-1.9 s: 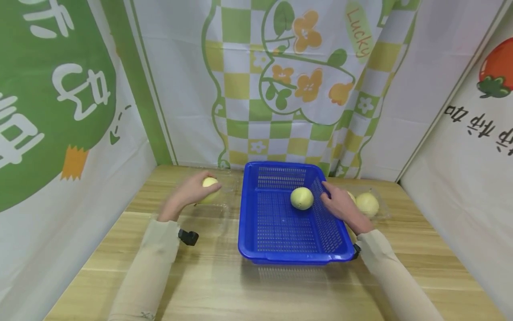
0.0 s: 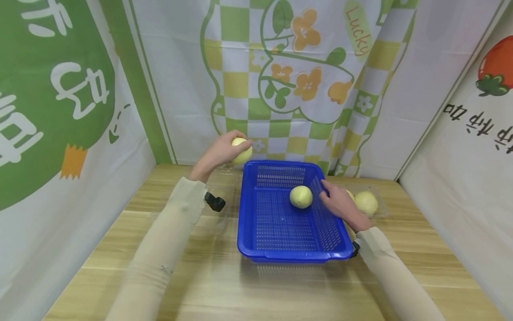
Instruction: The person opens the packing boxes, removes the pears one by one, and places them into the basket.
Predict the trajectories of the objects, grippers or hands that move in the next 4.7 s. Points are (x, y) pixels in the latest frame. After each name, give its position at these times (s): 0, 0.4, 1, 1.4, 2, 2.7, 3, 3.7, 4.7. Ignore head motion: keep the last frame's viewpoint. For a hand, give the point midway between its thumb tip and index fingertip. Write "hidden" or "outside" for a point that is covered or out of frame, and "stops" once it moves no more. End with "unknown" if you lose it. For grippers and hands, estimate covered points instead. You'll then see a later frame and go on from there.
pale yellow pear: (241, 150) (250, 150) (266, 158) (275, 167) (282, 177) (282, 186) (281, 188) (278, 190) (279, 194)
left hand: (243, 142) (253, 141) (269, 151) (277, 160) (284, 171) (283, 178) (282, 181) (279, 186) (276, 186)

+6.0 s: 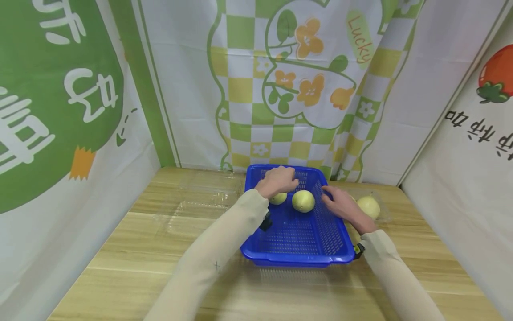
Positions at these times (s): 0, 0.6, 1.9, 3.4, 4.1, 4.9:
left hand: (284, 182) (298, 183) (342, 193) (364, 207) (370, 215) (365, 211)
right hand: (313, 189) (327, 185) (363, 188) (373, 199) stops

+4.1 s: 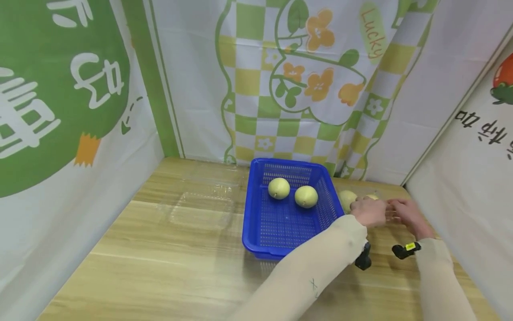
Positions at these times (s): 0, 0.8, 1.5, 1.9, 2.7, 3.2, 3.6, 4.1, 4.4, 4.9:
right hand: (378, 200) (379, 202) (376, 207) (378, 209) (378, 211) (381, 215) stops

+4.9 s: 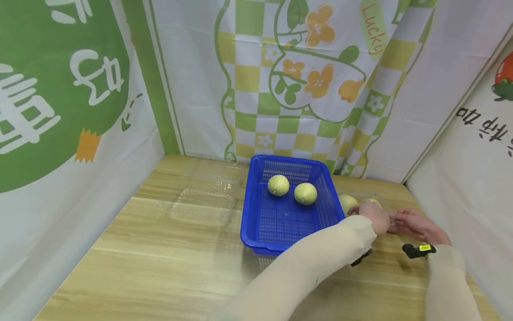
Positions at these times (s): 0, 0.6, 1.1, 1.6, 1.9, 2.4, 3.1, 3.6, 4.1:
left hand: (371, 218) (372, 221) (372, 220) (372, 220) (375, 220) (374, 217) (378, 207) (374, 198) (364, 182)
right hand: (379, 214) (379, 213) (380, 215) (382, 219) (383, 218) (385, 220) (383, 215) (372, 203) (372, 206)

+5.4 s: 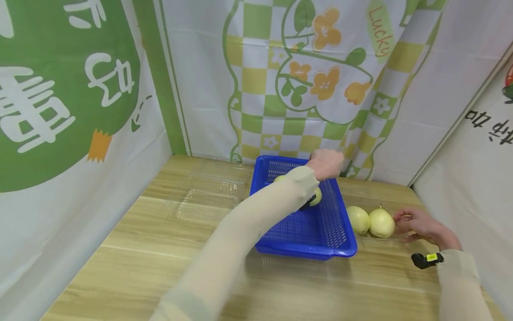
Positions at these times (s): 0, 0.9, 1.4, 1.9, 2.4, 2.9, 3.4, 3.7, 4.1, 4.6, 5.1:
pale yellow pear: (382, 223) (382, 223) (382, 223) (382, 223) (382, 223) (382, 223) (382, 223) (382, 223) (382, 223) (382, 223) (370, 220)
left hand: (325, 168) (302, 165) (289, 169) (274, 171) (264, 171) (261, 177) (259, 178) (257, 180) stops
right hand: (383, 220) (380, 214) (379, 213) (380, 213) (380, 212) (380, 211) (375, 204) (370, 201) (368, 203) (368, 210) (363, 216)

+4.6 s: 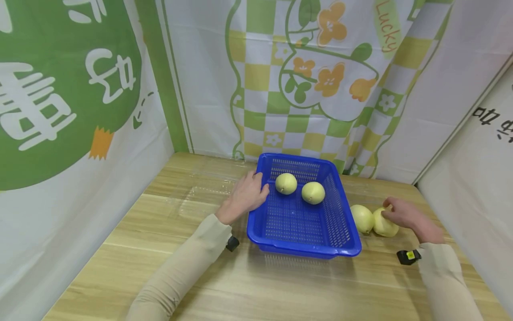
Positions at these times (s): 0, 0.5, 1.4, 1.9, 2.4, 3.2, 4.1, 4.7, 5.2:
pale yellow pear: (386, 223) (385, 223) (380, 221) hidden hidden (381, 215) (374, 189) (348, 191) (329, 194)
right hand: (373, 209) (367, 215) (360, 223) (358, 224) (358, 225) (365, 217) (355, 184) (329, 187) (309, 190)

